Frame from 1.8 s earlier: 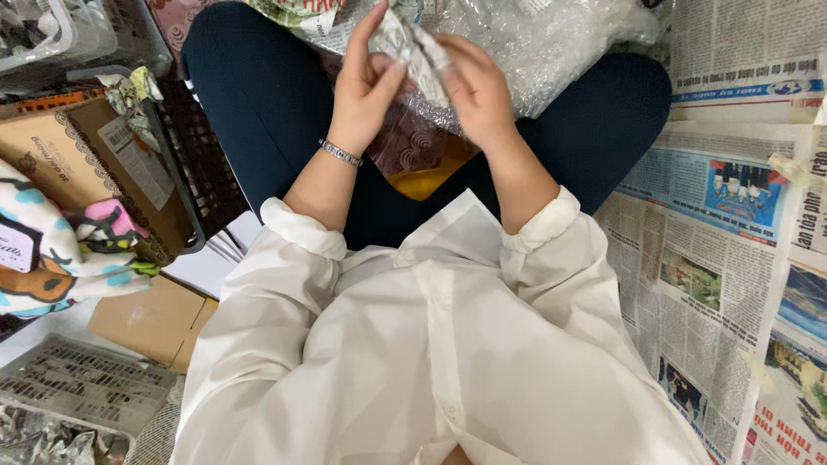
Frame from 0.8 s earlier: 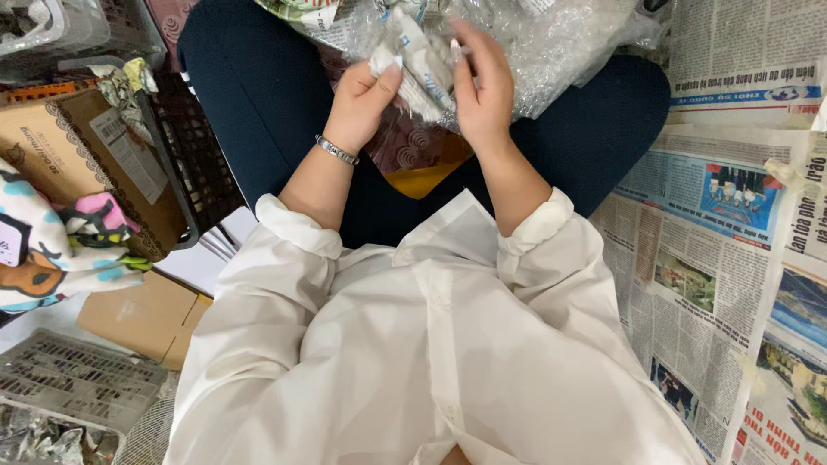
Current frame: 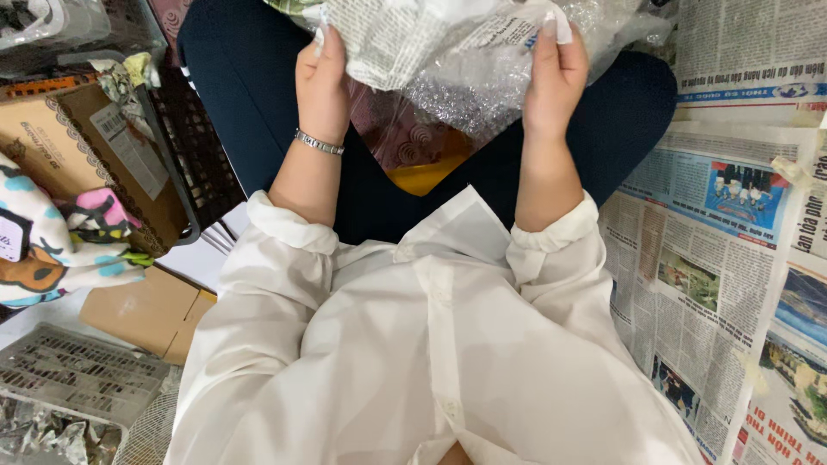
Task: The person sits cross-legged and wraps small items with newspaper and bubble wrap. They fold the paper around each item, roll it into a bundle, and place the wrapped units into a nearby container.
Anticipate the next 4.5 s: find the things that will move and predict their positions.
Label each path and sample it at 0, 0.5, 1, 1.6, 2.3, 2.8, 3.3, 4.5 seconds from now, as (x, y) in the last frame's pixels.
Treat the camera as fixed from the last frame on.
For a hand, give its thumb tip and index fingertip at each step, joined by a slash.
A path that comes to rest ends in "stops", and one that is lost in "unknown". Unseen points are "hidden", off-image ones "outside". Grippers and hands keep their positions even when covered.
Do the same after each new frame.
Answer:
newspaper sheet with blue lettering: (433, 32) (403, 81) (417, 91) (438, 63) (412, 49) (481, 57) (424, 70) (458, 72)
left hand: (332, 44)/(360, 45) (341, 29)/(356, 19) (351, 40)/(373, 32) (407, 72)/(393, 19) (345, 40)/outside (416, 78)/(421, 37) (412, 86)/(419, 61) (436, 92)/(444, 37)
right hand: (542, 34)/(534, 17) (450, 105)/(449, 64) (455, 91)/(451, 50) (475, 74)/(478, 32) (485, 48)/(505, 15) (527, 83)/(535, 52) (467, 137)/(477, 102) (492, 82)/(489, 49)

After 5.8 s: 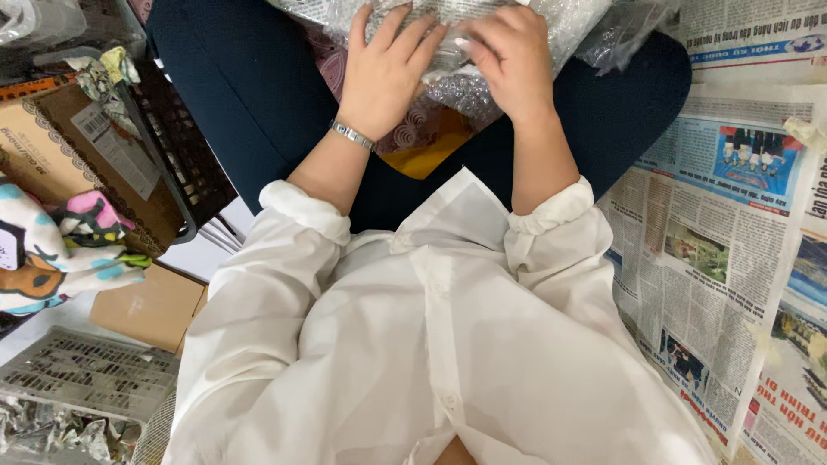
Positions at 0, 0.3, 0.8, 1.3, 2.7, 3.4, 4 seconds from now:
newspaper sheet with blue lettering: (450, 32) (453, 22) (454, 20) (454, 20) (470, 20) (450, 36) (462, 36)
left hand: (428, 76)/(442, 24) (425, 58)/(438, 27) (419, 73)/(436, 19) (416, 42)/(431, 17) (420, 49)/(428, 10) (432, 85)/(434, 39) (425, 79)/(444, 44)
right hand: (459, 46)/(462, 25) (466, 105)/(475, 30) (483, 36)/(475, 22) (487, 19)/(496, 16) (523, 20)/(534, 15) (480, 67)/(478, 40) (486, 81)/(492, 43)

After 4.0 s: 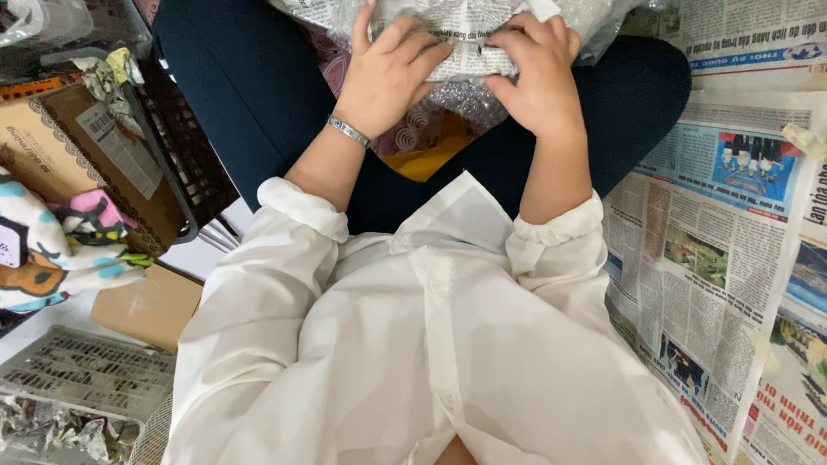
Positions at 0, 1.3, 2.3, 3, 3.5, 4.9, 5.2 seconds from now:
newspaper sheet with blue lettering: (463, 39) (461, 33) (463, 33) (462, 36) (460, 23) (385, 111) (395, 111)
left hand: (426, 82)/(445, 47) (432, 81)/(434, 34) (432, 73)/(435, 36) (426, 66)/(434, 30) (412, 44)/(429, 11) (396, 110)/(379, 55) (407, 103)/(395, 70)
right hand: (486, 84)/(492, 46) (493, 35)/(496, 15) (477, 79)/(492, 23) (483, 67)/(487, 24) unknown

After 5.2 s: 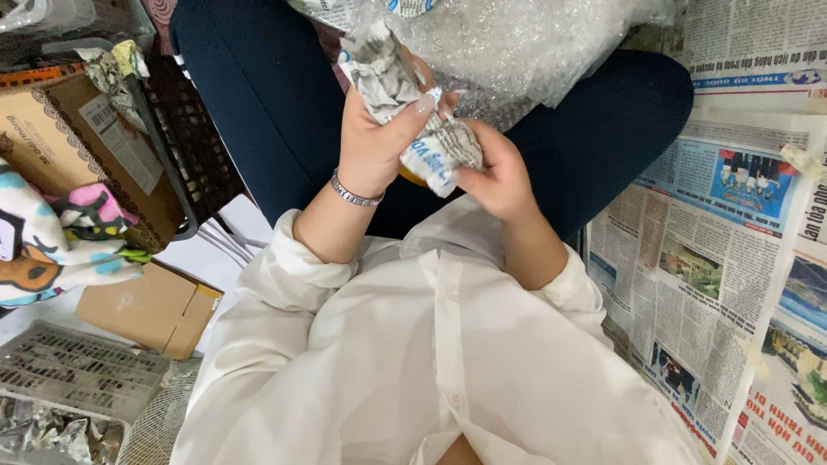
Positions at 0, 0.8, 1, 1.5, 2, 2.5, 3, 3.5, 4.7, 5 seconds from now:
newspaper sheet with blue lettering: (413, 114) (454, 129) (454, 119) (440, 147) (453, 134) (458, 127) (464, 128) (458, 128) stops
left hand: (428, 106)/(418, 74) (472, 158)/(467, 103) (474, 136)/(452, 85) (478, 144)/(445, 120) (482, 162)/(458, 104) (463, 124)/(437, 97) (476, 150)/(457, 116) (449, 102)/(466, 72) (436, 123)/(430, 119) (415, 93)/(420, 88)
right hand: (456, 175)/(451, 126) (438, 184)/(433, 143) (435, 152)/(442, 118) (458, 107)/(472, 90) (445, 119)/(459, 109) (447, 112)/(459, 104) (452, 121)/(466, 118) (447, 114)/(456, 107) (506, 92)/(468, 88) (529, 114)/(491, 109)

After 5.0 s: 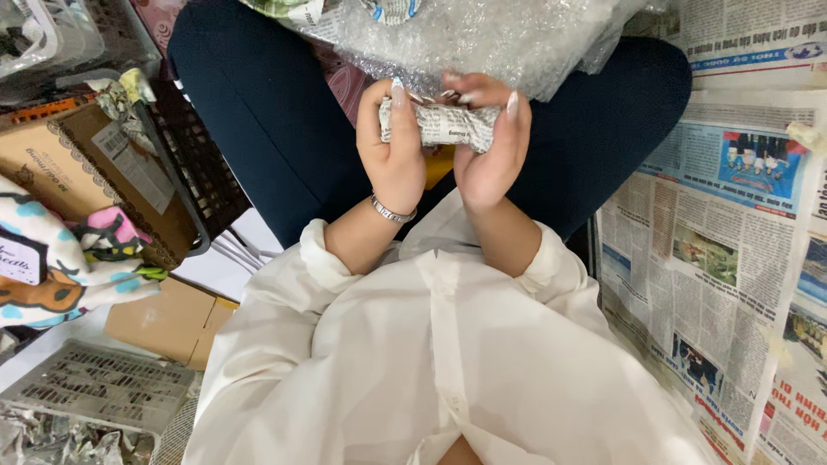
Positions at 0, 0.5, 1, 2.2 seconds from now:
newspaper sheet with blue lettering: (442, 125) (435, 132) (418, 115) (476, 11)
left hand: (402, 97)/(407, 91) (414, 95)/(425, 89) (377, 70)/(400, 69) outside
right hand: (515, 110)/(477, 107) (447, 151)/(454, 142) (463, 128)/(455, 133) (475, 72)/(504, 35)

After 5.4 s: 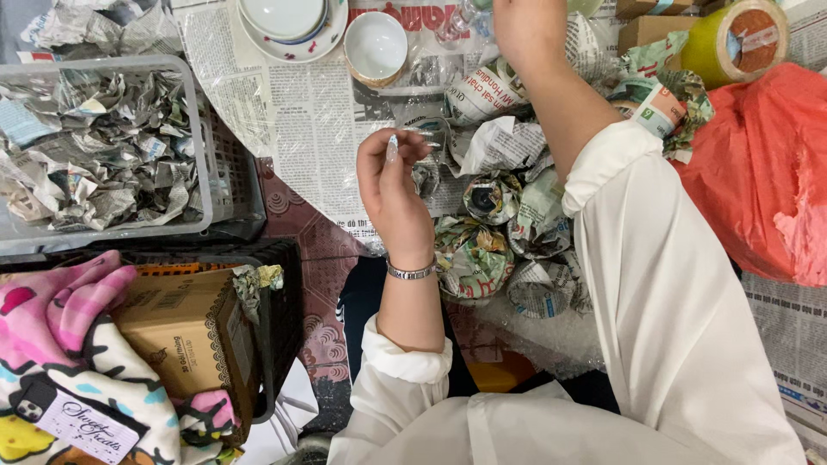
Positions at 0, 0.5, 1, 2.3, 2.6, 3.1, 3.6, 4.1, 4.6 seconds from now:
small green-printed newspaper scrap: hidden hidden (565, 75) (733, 395) (726, 391) (667, 406) (613, 417) (623, 414) (620, 408)
left hand: (393, 150)/(396, 133) (407, 151)/(412, 129) (495, 186)/(480, 141) (630, 360)/(667, 354) (621, 336)/(661, 331) (616, 423)/(627, 407) (609, 429)/(619, 421) (616, 428)/(618, 418) (606, 413)/(616, 394)

